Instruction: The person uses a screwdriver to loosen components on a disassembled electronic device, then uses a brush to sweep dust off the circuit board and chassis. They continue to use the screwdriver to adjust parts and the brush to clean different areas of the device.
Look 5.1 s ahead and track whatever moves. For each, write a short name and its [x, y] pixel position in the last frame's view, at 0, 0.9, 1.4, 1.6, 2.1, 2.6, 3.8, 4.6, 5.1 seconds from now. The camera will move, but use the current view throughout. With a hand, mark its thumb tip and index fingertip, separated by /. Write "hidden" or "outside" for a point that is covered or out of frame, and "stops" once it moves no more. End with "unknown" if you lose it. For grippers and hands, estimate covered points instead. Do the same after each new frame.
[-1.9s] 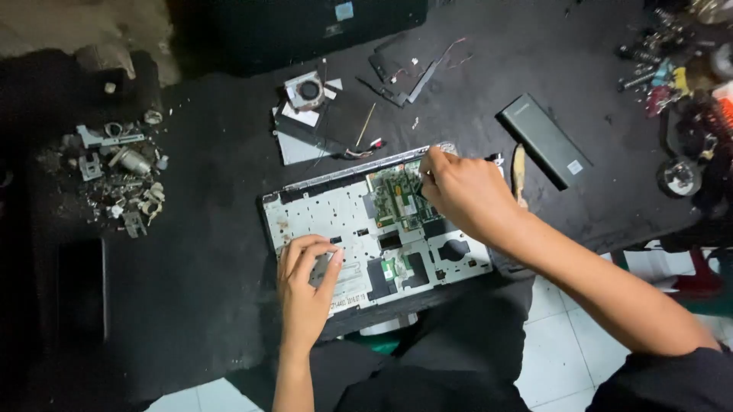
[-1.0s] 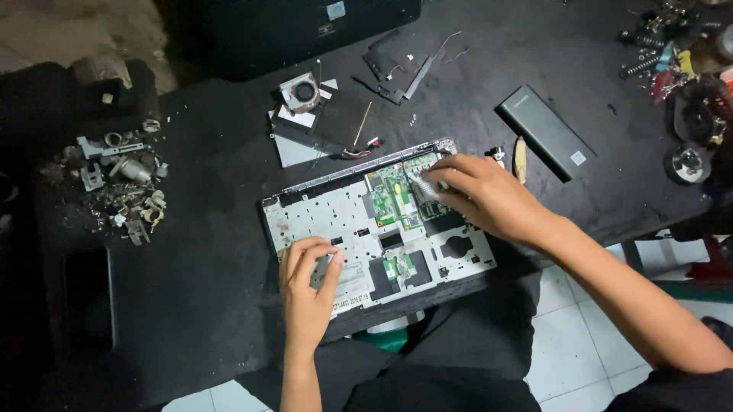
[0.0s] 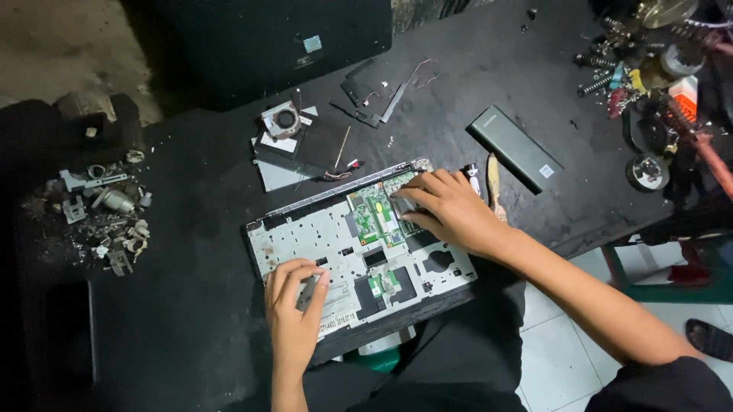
left hand: [327, 279]/[325, 275] [327, 278]/[324, 274] [328, 282]/[325, 278] [326, 278]/[322, 277] [326, 275]/[324, 275] [405, 229]/[404, 225] [393, 216]/[393, 215] [398, 223]/[396, 223] [396, 221]/[396, 222]
right hand: [404, 219]/[396, 194] [664, 57]/outside unknown

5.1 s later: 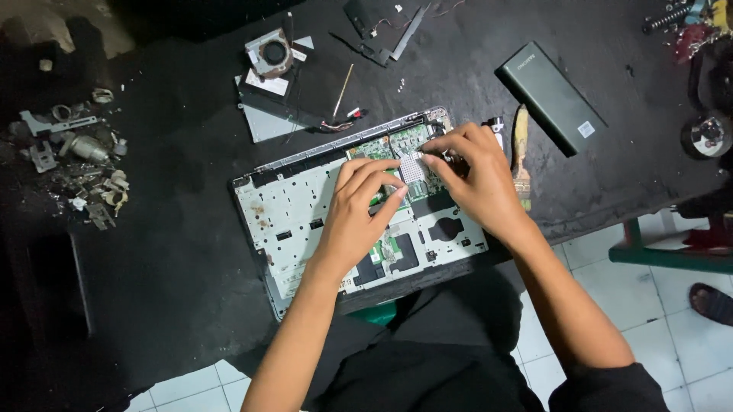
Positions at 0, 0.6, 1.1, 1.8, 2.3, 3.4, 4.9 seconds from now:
black and white screwdriver: [496, 133] [496, 133] [496, 133] [560, 265] [541, 267] [485, 181] [453, 176]
left hand: [403, 189]/[403, 189] [404, 190]/[402, 190] [395, 184]/[395, 179] [420, 255]/[425, 251] [428, 258]/[430, 256] [421, 201]/[430, 160] [423, 202]/[428, 162]
right hand: [427, 161]/[425, 150] [425, 162]/[423, 149] [501, 148]/[527, 151] [540, 276]/[609, 244] [525, 287]/[619, 261] [460, 181]/[516, 158] [434, 192]/[463, 148]

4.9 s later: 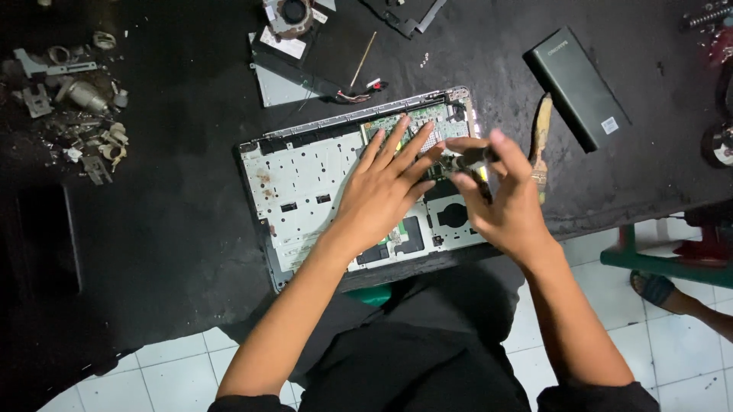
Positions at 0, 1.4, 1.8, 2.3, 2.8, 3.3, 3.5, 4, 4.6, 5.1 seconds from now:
right hand: [449, 174]/[490, 128] [450, 176]/[476, 151] [463, 173]/[491, 136] [462, 174]/[502, 141] [465, 177]/[502, 133] [466, 176]/[495, 132] [464, 173]/[495, 126] [469, 175]/[501, 140] [465, 174]/[503, 133] [461, 175]/[500, 136]

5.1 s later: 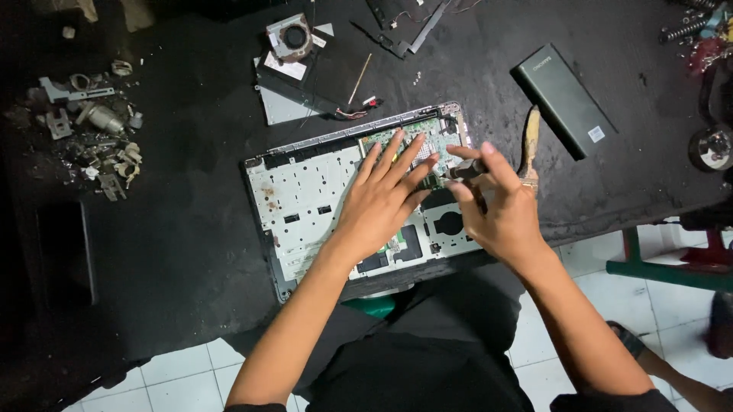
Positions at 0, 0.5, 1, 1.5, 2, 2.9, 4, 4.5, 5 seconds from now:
black and white screwdriver: [467, 171] [462, 175] [460, 170] [463, 170] [480, 59] [481, 85] [461, 165] [456, 164] [453, 163]
left hand: [431, 192]/[442, 153] [430, 191]/[442, 153] [430, 192]/[441, 154] [430, 192]/[441, 154] [428, 195]/[436, 155] [408, 173]/[405, 148] [405, 169]/[399, 167] stops
right hand: [454, 183]/[486, 144] [460, 184]/[480, 153] [460, 183]/[474, 152] [461, 183]/[479, 148] [451, 70]/[519, 19] [442, 99]/[511, 48] [430, 170]/[514, 134] [429, 171]/[499, 137] [421, 172]/[496, 130]

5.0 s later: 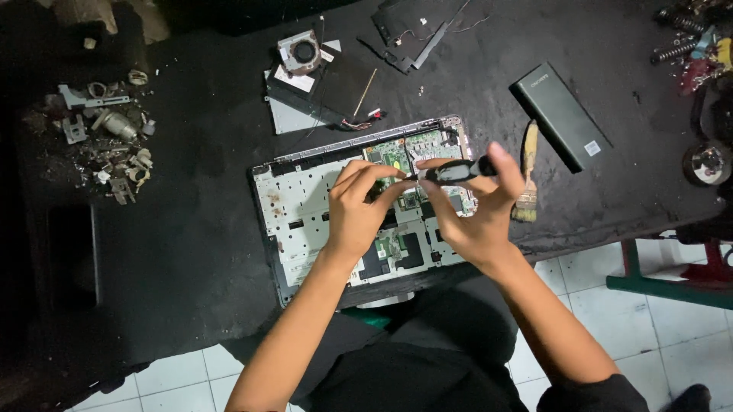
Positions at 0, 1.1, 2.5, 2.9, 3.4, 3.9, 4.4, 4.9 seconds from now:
black and white screwdriver: [456, 173] [447, 134] [438, 155] [443, 153] [438, 147] [438, 148] [442, 144] [437, 148]
left hand: [410, 181]/[401, 172] [448, 224]/[440, 189] [451, 222]/[438, 195] [452, 219]/[444, 186] [449, 225]/[449, 177] [451, 224]/[452, 177] [450, 223]/[453, 174] [448, 224]/[446, 188]
right hand: [425, 181]/[496, 142] [427, 145]/[470, 105] [418, 158]/[441, 117] [420, 156]/[443, 118] [415, 156]/[445, 116] [416, 157]/[441, 112] [417, 156]/[449, 104] [418, 155]/[440, 108]

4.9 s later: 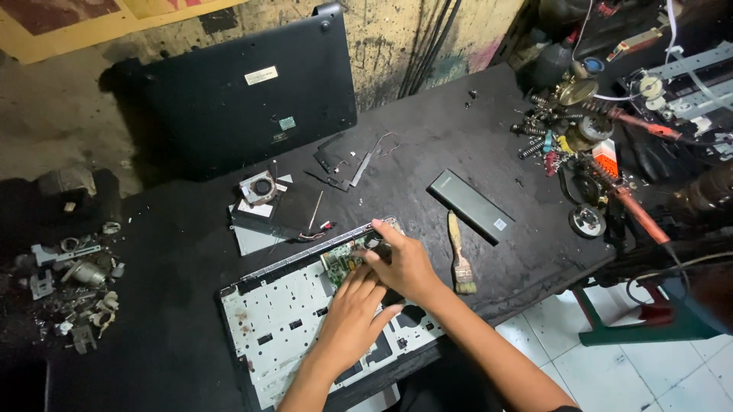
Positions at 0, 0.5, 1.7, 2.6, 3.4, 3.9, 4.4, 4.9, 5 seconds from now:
black and white screwdriver: [377, 246] [374, 244] [373, 244] [374, 245] [375, 246] [419, 235] stops
wooden-handled paintbrush: [460, 254] [460, 254] [460, 254] [460, 254] [460, 254] [460, 254] [451, 223] [455, 229] [439, 225]
left hand: [400, 309]/[393, 277] [400, 310]/[395, 272] [400, 309]/[393, 268] [400, 307]/[393, 269] [401, 308]/[392, 274] [399, 306]/[396, 268] [375, 283]/[380, 272] [350, 272]/[352, 253] [331, 269]/[333, 251]
right hand: [364, 253]/[371, 216] [369, 252]/[372, 217] [366, 248]/[373, 223] [362, 252]/[368, 219] [360, 251]/[371, 219] [401, 238]/[440, 216] [436, 235]/[451, 224] [446, 234]/[455, 241] [429, 233]/[434, 231]

